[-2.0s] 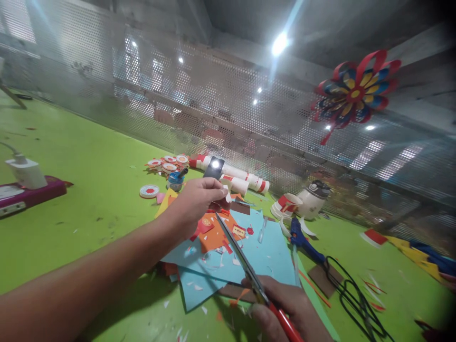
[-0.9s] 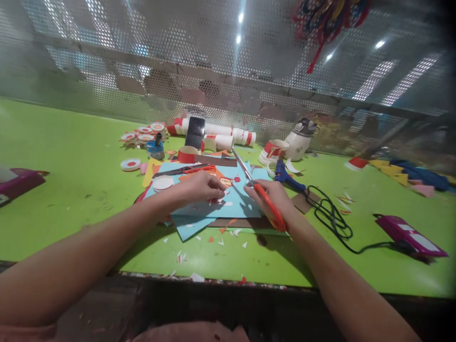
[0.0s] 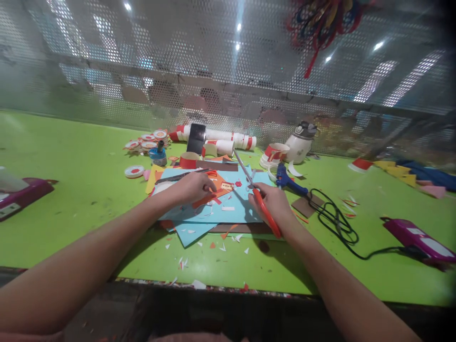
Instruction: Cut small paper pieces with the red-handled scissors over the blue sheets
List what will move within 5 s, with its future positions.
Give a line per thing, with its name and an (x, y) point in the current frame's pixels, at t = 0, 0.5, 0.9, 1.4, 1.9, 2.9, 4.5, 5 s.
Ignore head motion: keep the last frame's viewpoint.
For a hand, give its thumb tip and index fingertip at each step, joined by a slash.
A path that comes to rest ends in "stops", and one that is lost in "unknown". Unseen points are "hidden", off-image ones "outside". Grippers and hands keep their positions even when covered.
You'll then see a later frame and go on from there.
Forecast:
red-handled scissors: (254, 188) (251, 190) (252, 187) (242, 174) (250, 170) (244, 183) hidden (231, 207)
small white and red paper piece: hidden hidden (217, 174) (230, 181) (235, 187) (227, 189) (193, 146) (192, 147)
left hand: (211, 195)/(216, 195) (211, 199)/(213, 202) (215, 177)/(216, 179) (226, 185)/(235, 189) (224, 187)/(237, 187) (233, 187)/(227, 190) (194, 142)/(193, 152) (193, 142)/(191, 151)
right hand: (247, 194)/(247, 190) (243, 197)/(245, 194) (252, 200)/(245, 190) (231, 181)/(225, 186) (236, 184)/(229, 177) (232, 190)/(229, 185) unknown

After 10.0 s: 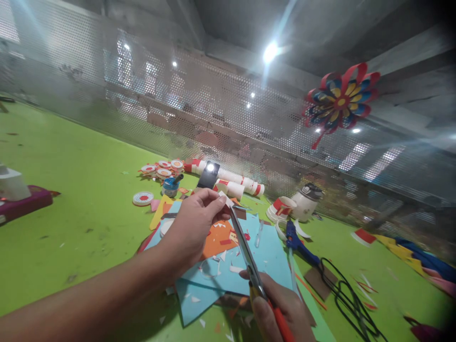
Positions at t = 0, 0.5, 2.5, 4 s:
right hand: (255, 297)/(239, 278) (252, 299)/(238, 277) (260, 301)/(239, 294) (256, 295)/(242, 273)

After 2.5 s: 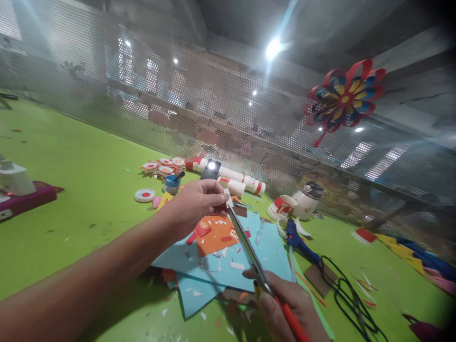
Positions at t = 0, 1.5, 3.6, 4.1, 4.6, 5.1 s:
right hand: (261, 296)/(239, 289) (256, 290)/(242, 269) (262, 298)/(247, 274) (261, 298)/(246, 276) (261, 299)/(244, 277) (261, 297)/(242, 281)

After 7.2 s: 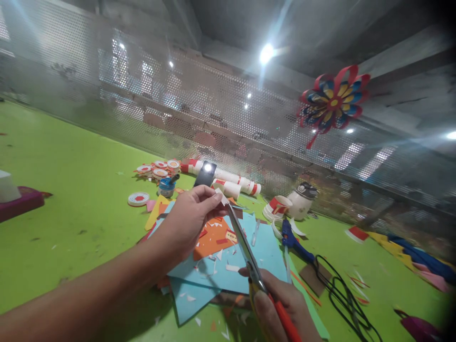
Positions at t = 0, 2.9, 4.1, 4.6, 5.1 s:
red-handled scissors: (256, 276) (259, 284) hidden (259, 285) (258, 281)
right hand: (255, 293)/(239, 278) (260, 307)/(247, 279) unknown

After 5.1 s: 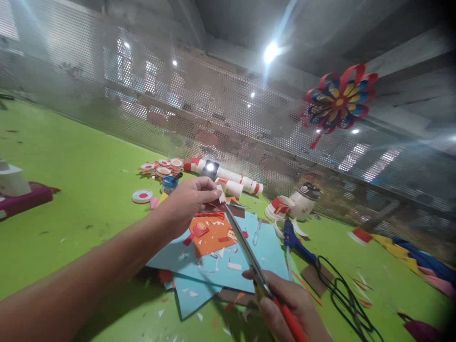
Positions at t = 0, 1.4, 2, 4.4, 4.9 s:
small white and red paper piece: (221, 195) (230, 199) (229, 198) (223, 201) (223, 202)
left hand: (228, 191)/(218, 197) (234, 197)/(230, 203) (235, 197)/(230, 204) (229, 198)/(223, 203) (228, 201)/(222, 203)

